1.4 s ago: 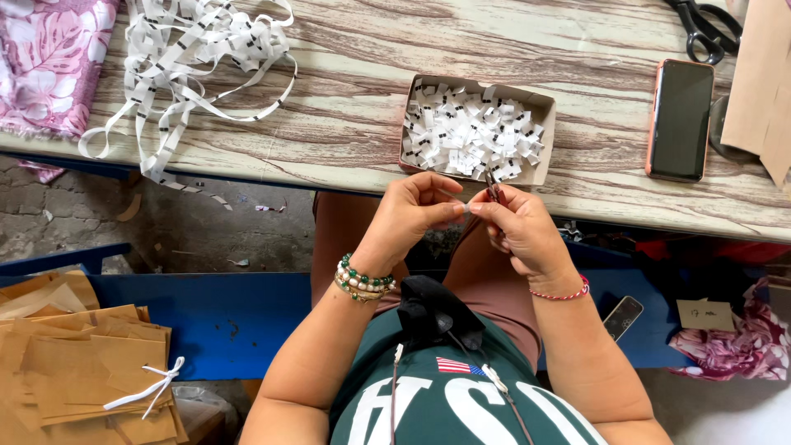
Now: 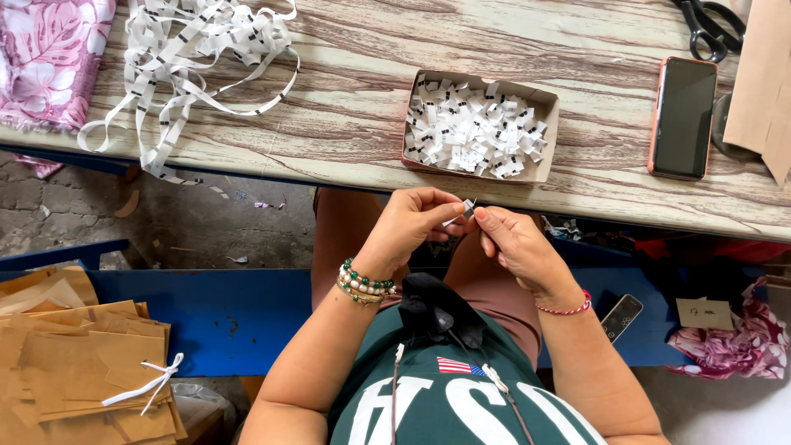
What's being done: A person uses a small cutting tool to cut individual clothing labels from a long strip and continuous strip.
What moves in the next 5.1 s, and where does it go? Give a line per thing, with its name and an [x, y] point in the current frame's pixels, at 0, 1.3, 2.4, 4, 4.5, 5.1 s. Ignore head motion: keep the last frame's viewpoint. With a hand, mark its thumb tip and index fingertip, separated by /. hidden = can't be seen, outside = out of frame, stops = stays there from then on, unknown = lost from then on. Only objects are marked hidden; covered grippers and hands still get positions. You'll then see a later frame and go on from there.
small red thread snips: [477, 213] [477, 213] [493, 219] [527, 214] [507, 207] [515, 209]
left hand: [462, 207]/[462, 205] [468, 211]/[468, 213] [459, 163]/[463, 160] [499, 141]/[509, 107] unknown
right hand: [479, 206]/[470, 232] [475, 211]/[478, 242] [500, 220]/[489, 238] [533, 214]/[514, 229] [499, 215]/[496, 224] [507, 219]/[502, 228]

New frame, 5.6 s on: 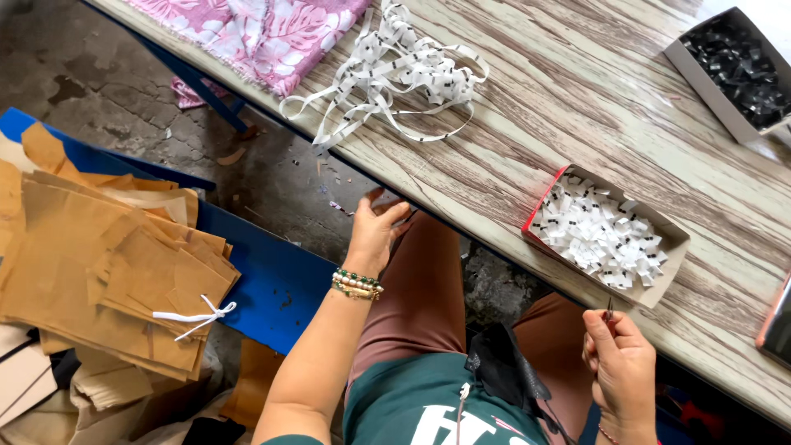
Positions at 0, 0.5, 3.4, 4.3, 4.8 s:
small red thread snips: [608, 314] [605, 316] [700, 276] stops
long tangled white label strip: [395, 77] [383, 101] [507, 63] stops
left hand: [403, 205]/[388, 190] [362, 252]/[363, 252] [666, 34]/outside [531, 37]/[531, 12] unknown
right hand: [591, 314]/[591, 321] [587, 314]/[587, 321] [676, 257]/[689, 264] [669, 262]/[677, 272] [675, 259]/[682, 271]

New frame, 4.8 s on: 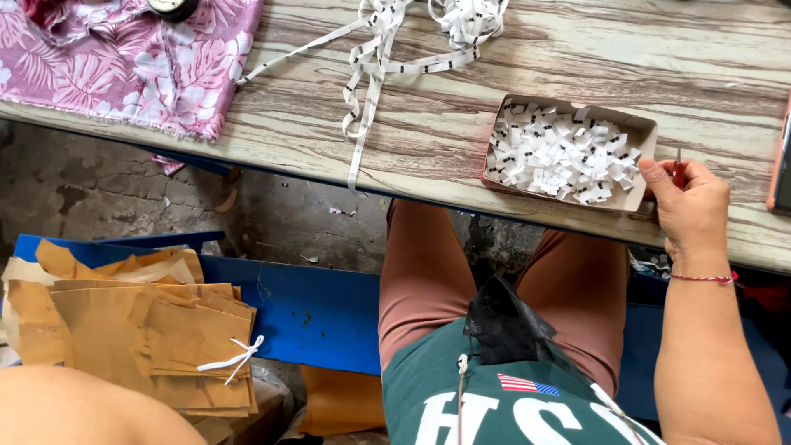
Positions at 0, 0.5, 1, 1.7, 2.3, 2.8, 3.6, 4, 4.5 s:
small red thread snips: [679, 172] [687, 167] [717, 183] [522, 227] [591, 264] [661, 294] outside [651, 283] [612, 238]
long tangled white label strip: [408, 31] [408, 31] [409, 38] [422, 49] [461, 51] [420, 73] [286, 43] [280, 42] [288, 46]
right hand: [643, 161]/[656, 169] [662, 158]/[665, 174] [701, 163]/[682, 180] [497, 239]/[501, 238] [566, 274]/[563, 278] [626, 303]/[618, 305] outside [612, 288]/[620, 301] [572, 241]/[580, 256]

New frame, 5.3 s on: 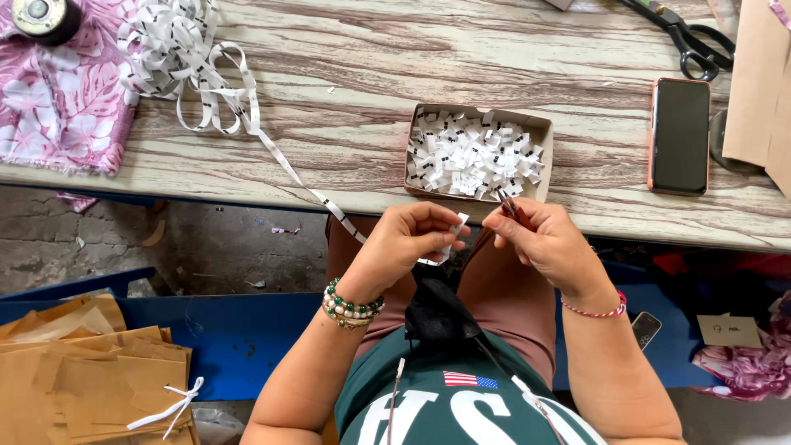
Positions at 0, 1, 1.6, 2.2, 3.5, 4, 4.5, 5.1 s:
small red thread snips: [513, 210] [465, 260] [467, 249] [526, 239] [467, 153] [493, 135] [486, 189] [493, 196]
long tangled white label strip: [192, 64] [201, 87] [196, 75] [192, 61] [178, 64] [180, 58] [181, 71] [186, 74]
left hand: [457, 237]/[461, 222] [450, 270]/[467, 225] [451, 259]/[468, 211] [446, 201]/[448, 136] [436, 234]/[441, 216] [442, 224]/[445, 209] [446, 207]/[451, 207] [455, 216]/[460, 217]
right hand: [488, 216]/[488, 227] [462, 247]/[477, 283] [468, 245]/[471, 275] [521, 218]/[506, 237] [458, 168]/[461, 162] [467, 161]/[475, 156] [450, 214]/[461, 191] [459, 214]/[468, 193]

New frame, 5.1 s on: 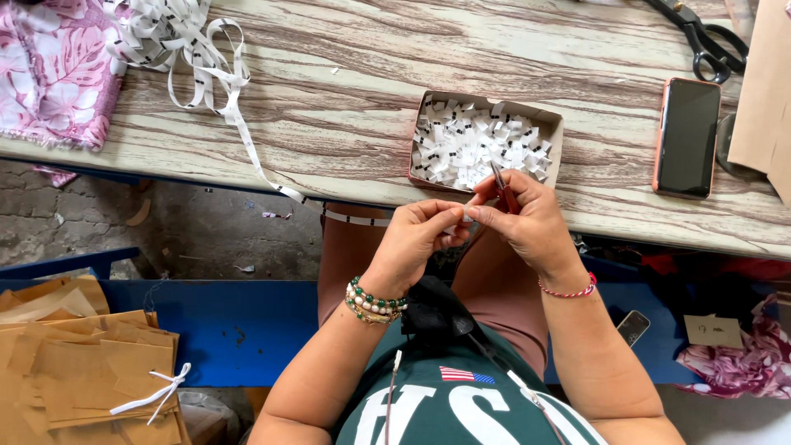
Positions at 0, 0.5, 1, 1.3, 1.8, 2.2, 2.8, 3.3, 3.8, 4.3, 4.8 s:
small red thread snips: [504, 192] [506, 190] [511, 194] [512, 193] [507, 196] [505, 200] [469, 230] [468, 228] hidden hidden hidden
left hand: [463, 210]/[467, 211] [464, 225]/[461, 204] [469, 221]/[469, 216] [464, 221]/[466, 223] [461, 217]/[466, 218] [459, 220]/[460, 219] [458, 222]/[457, 223] [458, 224]/[459, 226] [456, 226]/[458, 227] stops
right hand: [467, 208]/[477, 187] [477, 211]/[483, 197] [475, 212]/[486, 197] [478, 213]/[485, 202] [472, 213]/[482, 200] [471, 208]/[478, 203] [471, 229]/[465, 251] [467, 228]/[461, 244] stops

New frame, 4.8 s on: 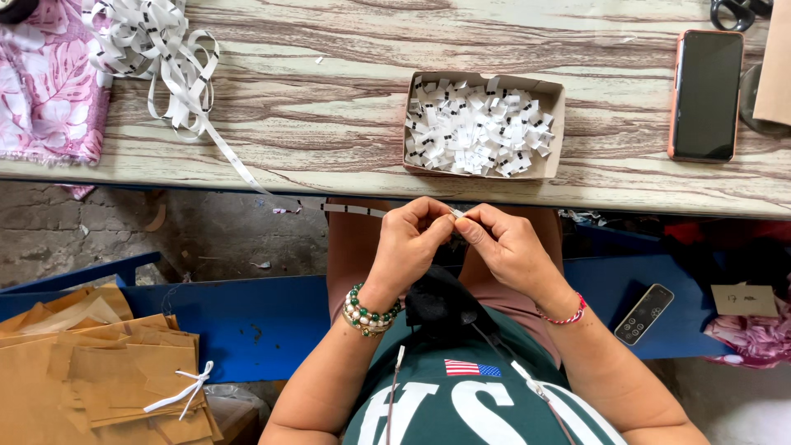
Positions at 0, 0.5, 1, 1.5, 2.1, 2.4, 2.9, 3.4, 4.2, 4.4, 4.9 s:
small red thread snips: hidden hidden [488, 218] [476, 193] [483, 203] [460, 221] [481, 193] [481, 210] [461, 237] [459, 239] [463, 229]
long tangled white label strip: [161, 54] [159, 50] [159, 46] [149, 44] [149, 64] stops
left hand: [451, 218]/[455, 218] [451, 220]/[455, 220] [450, 212]/[453, 210] [451, 203]/[452, 197] [416, 169]/[447, 181] [422, 175]/[448, 186] [449, 229]/[454, 210] [437, 238]/[447, 208] [444, 257]/[460, 215] [444, 257]/[463, 214] [441, 248]/[460, 203]
right hand: [461, 220]/[457, 231] [459, 221]/[459, 232] [460, 218]/[461, 215] [454, 207]/[457, 208] [455, 214]/[459, 199] [448, 227]/[446, 216] [460, 207]/[462, 206] [478, 200]/[474, 209] [458, 226]/[478, 263] [453, 233]/[475, 265] [467, 226]/[470, 257]

